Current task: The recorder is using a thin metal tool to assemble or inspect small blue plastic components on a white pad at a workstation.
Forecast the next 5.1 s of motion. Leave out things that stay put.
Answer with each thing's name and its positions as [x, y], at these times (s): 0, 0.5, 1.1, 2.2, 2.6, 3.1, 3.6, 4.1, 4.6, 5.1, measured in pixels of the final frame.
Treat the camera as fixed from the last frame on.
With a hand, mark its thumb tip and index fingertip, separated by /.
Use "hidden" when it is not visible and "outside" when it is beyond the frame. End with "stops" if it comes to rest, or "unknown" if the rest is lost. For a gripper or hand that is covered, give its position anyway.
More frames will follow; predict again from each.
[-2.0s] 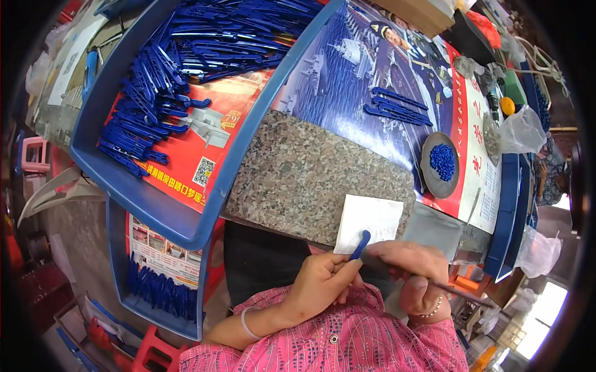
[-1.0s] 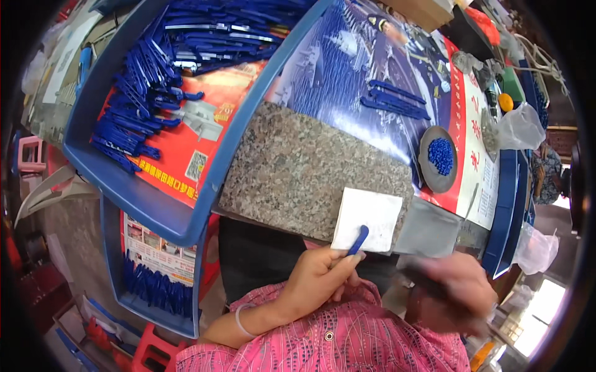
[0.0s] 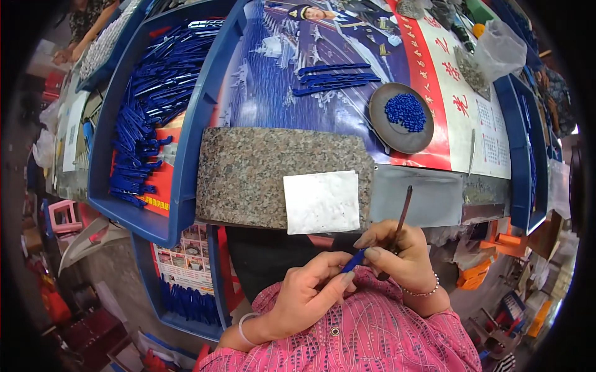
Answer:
blue plastic eyeglass temple arm: [350, 266] [353, 269] [336, 284] [340, 273] [336, 274] [335, 271] [333, 271] [337, 265] [330, 246] [327, 235]
dark-handled screwdriver: [397, 234] [392, 234] [385, 233] [409, 205] [464, 141] [436, 136] stops
thin metal tweezers: [471, 153] [471, 153] [471, 153] [471, 153] [471, 153] [471, 153] [476, 161] [489, 154] [363, 234] [358, 249]
left hand: [346, 278]/[350, 259] [351, 279]/[354, 267] [346, 271]/[352, 268] [340, 258]/[355, 264] [335, 260]/[350, 263] [334, 256]/[349, 258] [333, 255]/[347, 258] [336, 247]/[352, 251] [319, 227]/[337, 225] [314, 221]/[332, 214]
right hand: [370, 251]/[361, 242] [368, 249]/[363, 246] [361, 246]/[356, 245] [398, 233]/[406, 194] [461, 153]/[465, 130] [470, 148]/[479, 134] [483, 161]/[490, 150] [492, 154]/[490, 139] [385, 256]/[395, 246] [365, 259]/[364, 238]

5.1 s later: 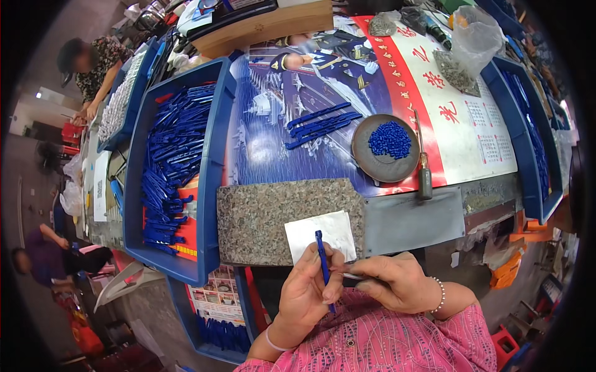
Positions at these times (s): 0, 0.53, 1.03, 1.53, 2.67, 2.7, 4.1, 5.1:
blue plastic eyeglass temple arm: [325, 268] [323, 256] [322, 253] [321, 251] [321, 252] [321, 252] [321, 252] [325, 249]
thin metal tweezers: [354, 276] [338, 248] [339, 251] [336, 249] [331, 251] stops
left hand: [312, 257]/[327, 250] [311, 247]/[327, 241] [310, 245]/[325, 237] [308, 245]/[322, 234] [307, 251]/[321, 238] [307, 251]/[321, 238] [312, 255]/[320, 240] [324, 255]/[328, 243]
right hand: [359, 285]/[355, 268] [356, 260]/[348, 243] [353, 258]/[347, 241] [350, 257]/[346, 239] [348, 262]/[340, 242] [348, 262]/[340, 242] [353, 270]/[338, 243] [354, 273]/[341, 244]

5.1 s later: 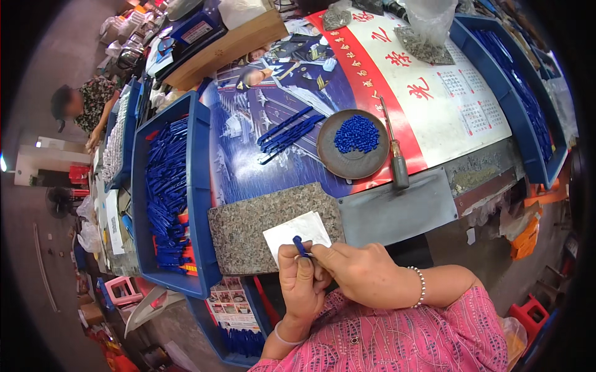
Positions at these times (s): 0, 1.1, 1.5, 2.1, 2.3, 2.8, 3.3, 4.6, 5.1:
blue plastic eyeglass temple arm: [304, 253] [311, 262] [312, 260] [312, 259] [310, 257] [308, 247] [318, 257] [309, 272] [310, 271]
thin metal tweezers: [308, 255] [353, 221] [341, 213] [338, 215] [343, 229] [346, 233] [357, 220] [347, 236] [347, 236]
left hand: [302, 259]/[306, 247] [297, 254]/[314, 246] [299, 251]/[320, 244] [299, 250]/[314, 242] [300, 252]/[309, 242] [303, 251]/[308, 247] [321, 265]/[320, 253] [301, 261]/[318, 256] [302, 260]/[317, 252]
right hand: [336, 272]/[317, 247] [332, 244]/[328, 235] [320, 240]/[321, 228] [317, 240]/[318, 230] [317, 247]/[318, 240] [317, 246]/[319, 241] [343, 230]/[344, 223] [324, 250]/[325, 242] [323, 248]/[323, 243]

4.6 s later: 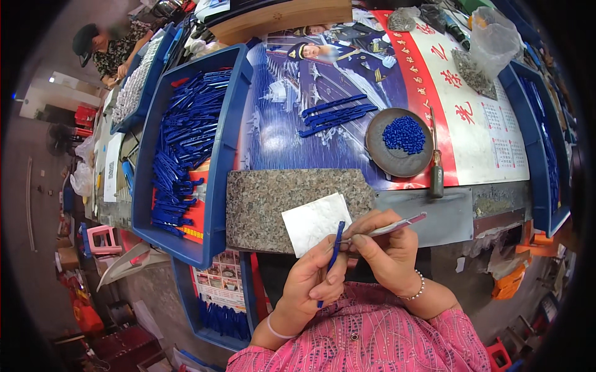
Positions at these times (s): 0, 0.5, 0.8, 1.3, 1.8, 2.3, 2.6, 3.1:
blue plastic eyeglass temple arm: [332, 260] [333, 259] [334, 258] [338, 251] [350, 249] [342, 253] [338, 255] [333, 258]
dark-handled screwdriver: [437, 153] [437, 153] [437, 153] [437, 153] [437, 153] [437, 153] [437, 153] [446, 145]
thin metal tweezers: [386, 230] [386, 230] [386, 229] [379, 253] [420, 224] [483, 151] hidden hidden
left hand: [326, 247]/[346, 245] [327, 246]/[346, 240] [328, 245]/[345, 244] [329, 246]/[337, 244] [350, 261]/[353, 250] [343, 266]/[345, 255] [337, 266]/[343, 257] [325, 268]/[338, 260]
right hand: [358, 239]/[361, 232] [358, 237]/[361, 232] [356, 238]/[360, 231] [347, 249]/[351, 243] [404, 229]/[404, 216] [485, 162]/[495, 140] [453, 167]/[459, 145] [448, 156]/[455, 133]

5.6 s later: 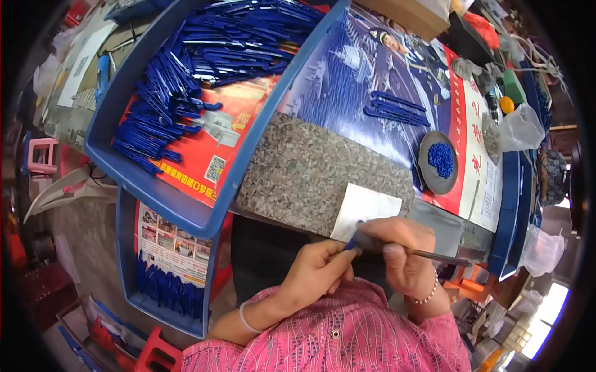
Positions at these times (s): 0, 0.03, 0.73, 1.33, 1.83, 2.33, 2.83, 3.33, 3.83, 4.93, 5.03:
blue plastic eyeglass temple arm: [350, 245] [352, 245] [371, 273] [375, 279] [359, 300] [360, 300] [360, 296] [356, 255] [372, 233] [377, 233] [377, 231]
dark-handled screwdriver: [412, 252] [418, 253] [411, 256] [404, 257] [399, 257] [396, 253] [393, 254] [465, 221] [451, 194] stops
thin metal tweezers: [474, 199] [474, 199] [474, 199] [474, 199] [474, 199] [474, 199] [474, 199] [474, 199] [477, 194] [418, 221] [415, 216]
left hand: [351, 254]/[355, 264] [351, 254]/[357, 262] [367, 284]/[368, 266] [371, 290]/[374, 282] [367, 281]/[379, 284] [369, 281]/[378, 284] [364, 284]/[372, 279] [357, 267]/[355, 246] [366, 241]/[367, 231] [362, 240]/[360, 237] [364, 239]/[361, 237]
right hand: [389, 250]/[372, 236] [394, 251]/[378, 239] [390, 264]/[382, 254] [390, 266]/[382, 261] [387, 264]/[378, 262] [385, 263]/[377, 262] [383, 264]/[375, 260] [465, 228]/[475, 211] [481, 202]/[485, 190] [409, 230]/[413, 219] [405, 227]/[408, 216]

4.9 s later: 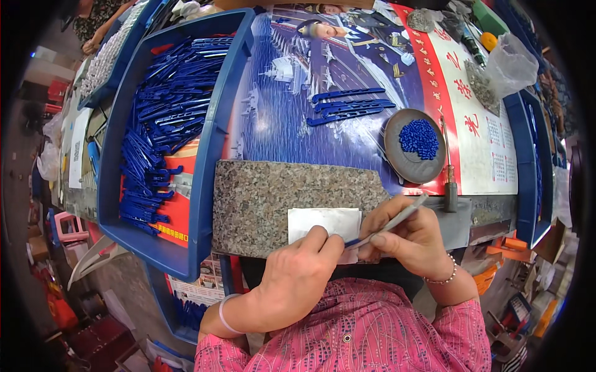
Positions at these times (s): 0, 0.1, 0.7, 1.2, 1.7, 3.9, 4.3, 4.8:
thin metal tweezers: [391, 223] [388, 218] [387, 220] [386, 222] [392, 244] [395, 237] [393, 238] [392, 245]
right hand: [374, 240]/[379, 226] [371, 236]/[376, 222] [367, 235]/[373, 222] [366, 236]/[371, 223] [368, 251]/[376, 246] [375, 245]/[383, 240] [370, 244]/[378, 240] [368, 249]/[376, 244]

